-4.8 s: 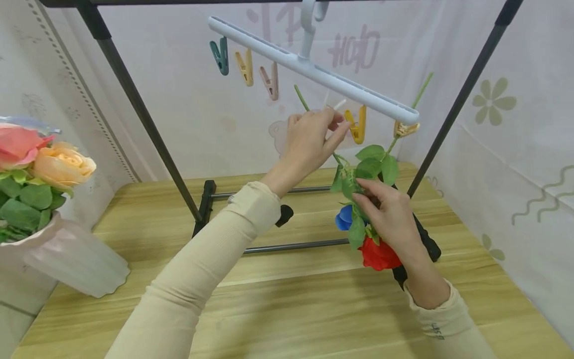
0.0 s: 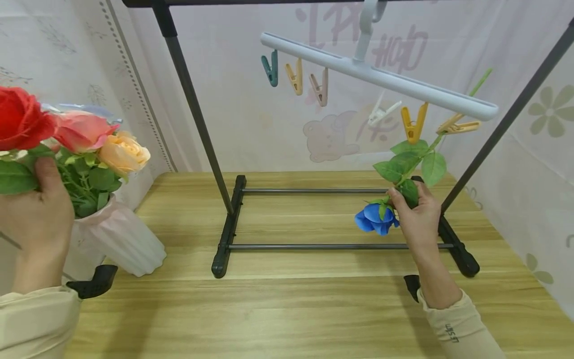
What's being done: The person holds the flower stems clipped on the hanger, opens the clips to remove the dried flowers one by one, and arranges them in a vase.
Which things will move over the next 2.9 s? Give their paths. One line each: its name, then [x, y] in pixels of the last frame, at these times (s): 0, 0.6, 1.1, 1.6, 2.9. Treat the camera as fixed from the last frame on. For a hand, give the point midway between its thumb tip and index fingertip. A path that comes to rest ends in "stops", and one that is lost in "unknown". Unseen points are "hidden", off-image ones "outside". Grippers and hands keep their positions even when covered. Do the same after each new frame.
red rose: [22, 140] [50, 160] [73, 173] [73, 173] hidden
left hand: [15, 142] [60, 174] [164, 151] [348, 157] unknown

